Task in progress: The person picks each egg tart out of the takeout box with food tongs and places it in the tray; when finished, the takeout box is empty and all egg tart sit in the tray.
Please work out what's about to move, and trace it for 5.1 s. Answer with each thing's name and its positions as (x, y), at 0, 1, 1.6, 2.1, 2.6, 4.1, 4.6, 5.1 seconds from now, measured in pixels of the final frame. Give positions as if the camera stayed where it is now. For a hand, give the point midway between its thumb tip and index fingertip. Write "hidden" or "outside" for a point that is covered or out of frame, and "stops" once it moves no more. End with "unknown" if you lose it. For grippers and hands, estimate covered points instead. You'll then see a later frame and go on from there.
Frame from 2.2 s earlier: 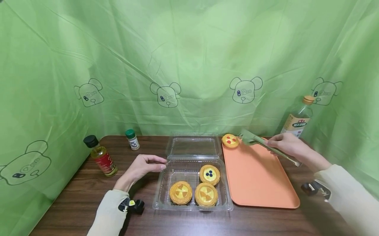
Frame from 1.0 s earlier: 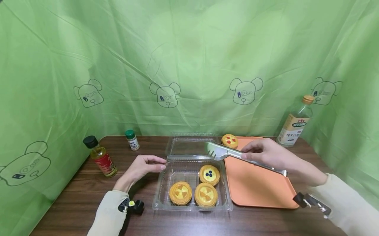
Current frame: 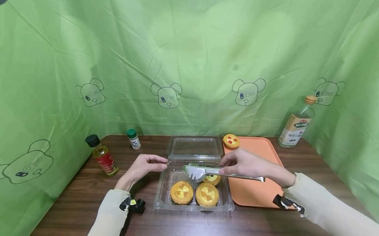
metal food tongs: (224, 173) (214, 180) (210, 181) (210, 182) (211, 175) (252, 149) (264, 147) (274, 146)
egg tart with yellow fruit pieces: (182, 193) (182, 193) (181, 194) (179, 194) (179, 183) (218, 144) (231, 139) (243, 135)
right hand: (218, 172) (211, 180) (208, 182) (206, 183) (207, 175) (250, 147) (262, 145) (272, 144)

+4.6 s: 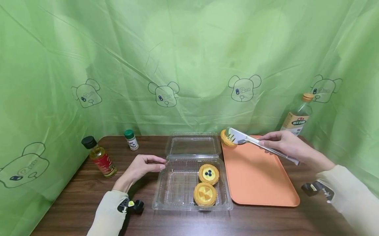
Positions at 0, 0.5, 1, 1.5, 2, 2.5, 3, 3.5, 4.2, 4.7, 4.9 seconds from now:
metal food tongs: (262, 146) (272, 144) (277, 145) (279, 146) (280, 148) (281, 148) (289, 145) (273, 148) (251, 162) (242, 172) (240, 175)
egg tart with yellow fruit pieces: (229, 138) (241, 134) (249, 135) (252, 138) stops
right hand: (260, 143) (270, 142) (276, 143) (279, 145) (279, 147) (282, 146) (286, 139) (269, 145) (248, 161) (238, 174) (237, 178)

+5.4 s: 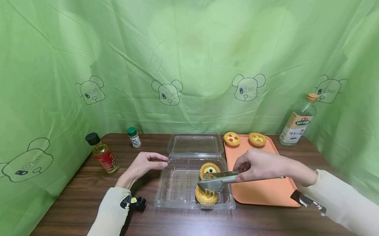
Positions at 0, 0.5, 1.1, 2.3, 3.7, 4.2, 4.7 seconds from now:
metal food tongs: (240, 178) (234, 181) (234, 183) (251, 161) (271, 155) stops
egg tart with orange fruit pieces: (207, 194) (204, 197) (202, 194) (214, 164) (239, 152) (238, 153) (237, 155)
right hand: (236, 181) (231, 184) (230, 185) (249, 160) (268, 154) stops

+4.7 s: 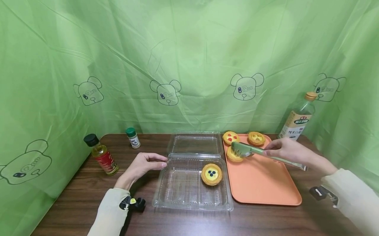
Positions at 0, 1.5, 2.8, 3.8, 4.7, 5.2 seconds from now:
metal food tongs: (268, 155) (248, 165) (237, 169) (236, 174) (242, 169) (252, 159)
egg tart with blueberries: (211, 174) (211, 174) (205, 181) (204, 182) (206, 172) (215, 158)
right hand: (265, 154) (244, 165) (231, 171) (229, 176) (236, 169) (249, 159)

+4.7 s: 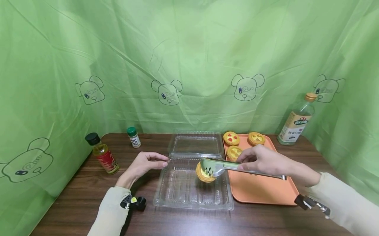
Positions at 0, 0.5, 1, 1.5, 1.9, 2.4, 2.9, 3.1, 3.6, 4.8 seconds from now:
metal food tongs: (243, 168) (253, 159) (268, 154) (281, 154) (288, 154) (293, 159) (296, 163) (298, 164) (299, 164) (310, 161)
egg tart with blueberries: (207, 171) (216, 158) (229, 148) (242, 145) (251, 144) (257, 150) (260, 153) stops
right hand: (237, 169) (249, 159) (264, 153) (277, 151) (285, 151) (290, 157) (293, 161) (294, 162) (295, 161) (309, 157)

